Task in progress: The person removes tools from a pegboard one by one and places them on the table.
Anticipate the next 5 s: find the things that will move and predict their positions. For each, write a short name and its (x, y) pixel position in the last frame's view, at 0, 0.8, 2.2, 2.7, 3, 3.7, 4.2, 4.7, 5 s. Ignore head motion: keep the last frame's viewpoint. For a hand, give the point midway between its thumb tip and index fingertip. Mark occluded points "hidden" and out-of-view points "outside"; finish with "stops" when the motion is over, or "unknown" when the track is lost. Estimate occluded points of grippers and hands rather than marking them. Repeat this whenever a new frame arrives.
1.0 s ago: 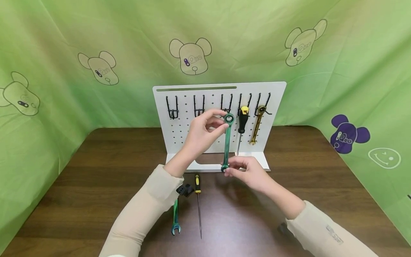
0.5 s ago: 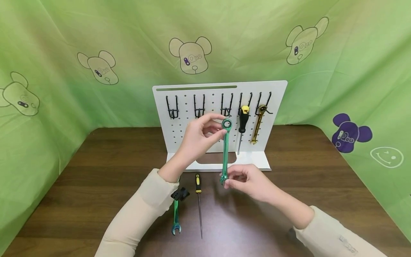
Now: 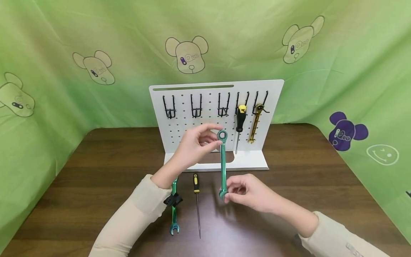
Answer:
green combination wrench: (223, 165) (222, 188) (220, 202) stops
left hand: (233, 136) (229, 158) (225, 175) (224, 177) (225, 177) (227, 169) (233, 140) (237, 125) (241, 123)
right hand: (235, 197) (240, 221) (240, 231) (241, 233) (241, 232) (242, 223) (248, 201) (253, 166) (253, 157)

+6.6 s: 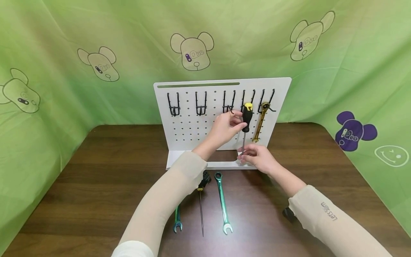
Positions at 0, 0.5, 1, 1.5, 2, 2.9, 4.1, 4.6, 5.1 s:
large black and yellow screwdriver: (245, 129) (246, 131) (246, 133) (247, 134) (248, 136) (247, 138) (251, 141) (249, 144) (246, 151)
left hand: (255, 120) (256, 121) (257, 122) (257, 124) (258, 125) (257, 128) (260, 130) (259, 130) (255, 132)
right hand: (250, 155) (252, 156) (252, 158) (253, 160) (254, 162) (255, 165) (258, 170) (256, 175) (254, 183)

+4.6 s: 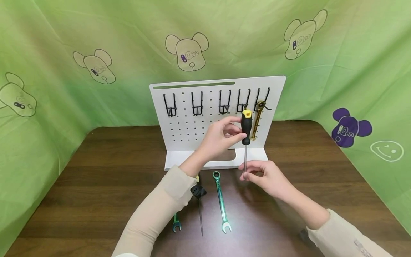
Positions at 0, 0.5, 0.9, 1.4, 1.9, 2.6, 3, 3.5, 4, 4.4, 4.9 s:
large black and yellow screwdriver: (246, 143) (242, 150) (241, 156) (240, 168) (238, 179) (238, 191) (237, 193) stops
left hand: (255, 128) (252, 130) (251, 135) (250, 147) (246, 157) (244, 170) (243, 172) (242, 173) (246, 157) (253, 130) (261, 118)
right hand: (253, 173) (251, 181) (252, 189) (253, 204) (255, 217) (260, 229) (261, 230) (262, 229) (267, 206) (272, 169) (270, 147)

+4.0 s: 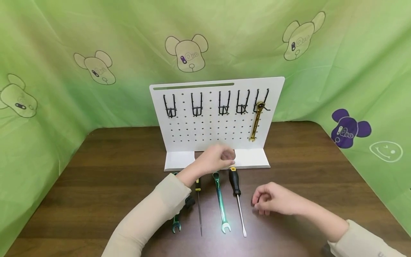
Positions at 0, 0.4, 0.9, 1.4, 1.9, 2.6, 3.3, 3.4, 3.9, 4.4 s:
gold combination wrench: (256, 122) (256, 122) (256, 122) (256, 122) (257, 126) (259, 129) (260, 130) stops
left hand: (246, 158) (253, 130) (260, 119) (264, 118) (267, 121) (270, 122) (271, 123) stops
right hand: (266, 206) (271, 169) (269, 147) (267, 142) (265, 146) (268, 149) (268, 151) stops

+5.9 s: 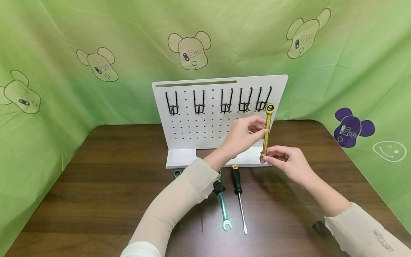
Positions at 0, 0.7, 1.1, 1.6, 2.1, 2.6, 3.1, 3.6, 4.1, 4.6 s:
gold combination wrench: (266, 133) (265, 142) (261, 149) (259, 150) (257, 159) (256, 171) (257, 180) (257, 188) (260, 194) (261, 195)
left hand: (278, 128) (277, 138) (273, 143) (269, 138) (267, 140) (265, 148) (261, 156) (261, 164) (263, 169) (263, 171)
right hand: (274, 157) (272, 168) (269, 175) (269, 177) (269, 185) (271, 198) (274, 207) (278, 216) (282, 222) (281, 223)

